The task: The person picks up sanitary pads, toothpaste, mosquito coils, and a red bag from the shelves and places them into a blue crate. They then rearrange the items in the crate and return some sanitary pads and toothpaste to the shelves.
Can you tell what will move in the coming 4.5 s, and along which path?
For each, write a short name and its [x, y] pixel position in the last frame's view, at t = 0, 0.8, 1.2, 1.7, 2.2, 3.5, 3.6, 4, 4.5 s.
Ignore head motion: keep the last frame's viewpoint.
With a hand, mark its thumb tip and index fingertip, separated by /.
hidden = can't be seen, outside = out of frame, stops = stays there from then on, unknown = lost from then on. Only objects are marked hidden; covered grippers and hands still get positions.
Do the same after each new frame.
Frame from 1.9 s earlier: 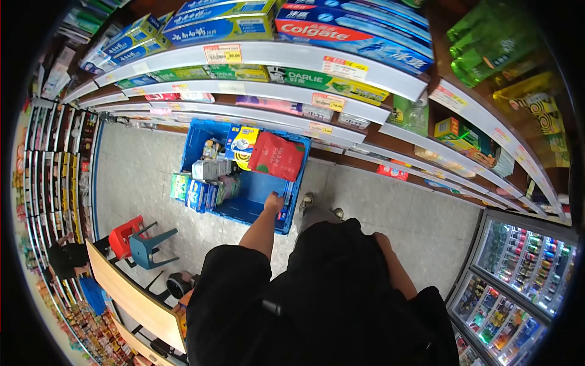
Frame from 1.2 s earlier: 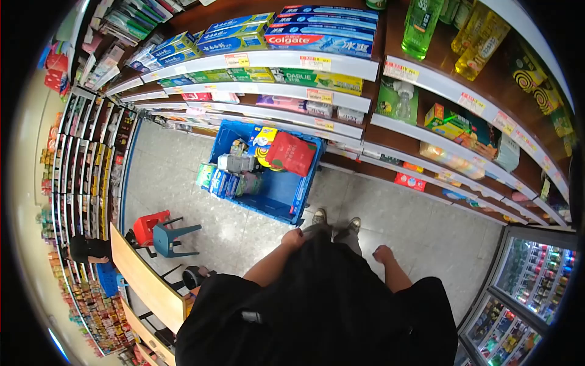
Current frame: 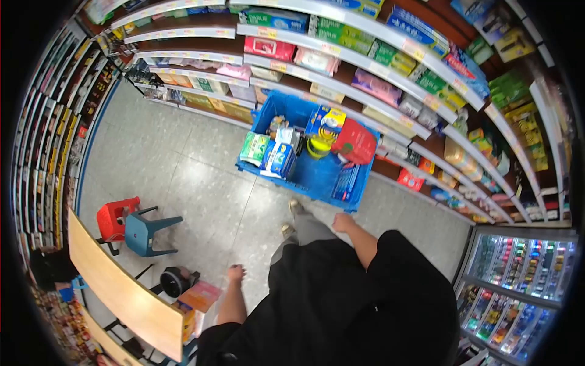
left hand: [240, 265]/[241, 266] [224, 183]/[225, 184] [209, 190]/[210, 193] [150, 212]/[151, 215] [167, 162]/[167, 165] [155, 119]/[156, 119] [156, 122]/[156, 122] [167, 130]/[167, 132] [186, 114]/[187, 116]
right hand: [334, 225]/[336, 223] [310, 218]/[313, 217] [288, 212]/[293, 211] [231, 188]/[239, 189] [202, 154]/[210, 156] [192, 158]/[198, 162] [190, 154]/[196, 159] [214, 146]/[219, 150] [220, 145]/[226, 149]

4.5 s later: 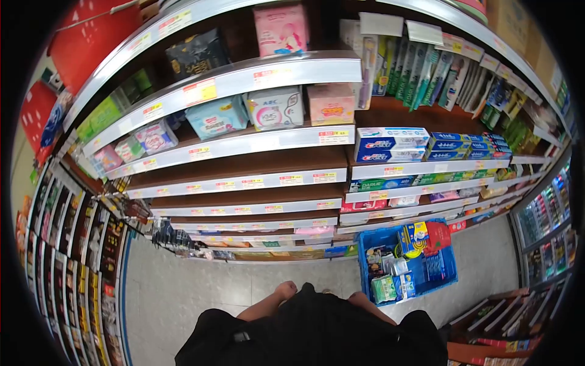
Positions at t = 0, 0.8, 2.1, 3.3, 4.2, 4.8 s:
left hand: [296, 290]/[295, 290] [276, 299]/[274, 299] [280, 304]/[278, 304] [278, 304]/[277, 305] [292, 294]/[289, 294] [303, 286]/[303, 285]
right hand: [346, 301]/[350, 300] [320, 269]/[325, 262] [337, 341]/[335, 328] [301, 298]/[305, 287] [401, 290]/[418, 278] [403, 287]/[419, 274]

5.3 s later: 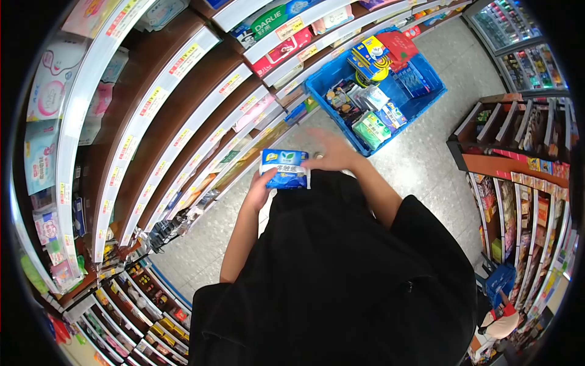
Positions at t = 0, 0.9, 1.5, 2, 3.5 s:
blue sanitary pad pack: [284, 169] [239, 155] [142, 146] [155, 131] [184, 97]
green sanitary pad pack: [371, 130] [291, 110] [190, 89] [185, 98] [203, 73]
left hand: [272, 169]/[274, 162] [223, 163]/[232, 153] [143, 150]/[136, 142] [157, 142]/[150, 133] [174, 138]/[163, 134]
right hand: [308, 164]/[310, 128] [302, 132]/[305, 92] [205, 83]/[193, 71] [189, 103]/[181, 85] [394, 115]/[402, 103]

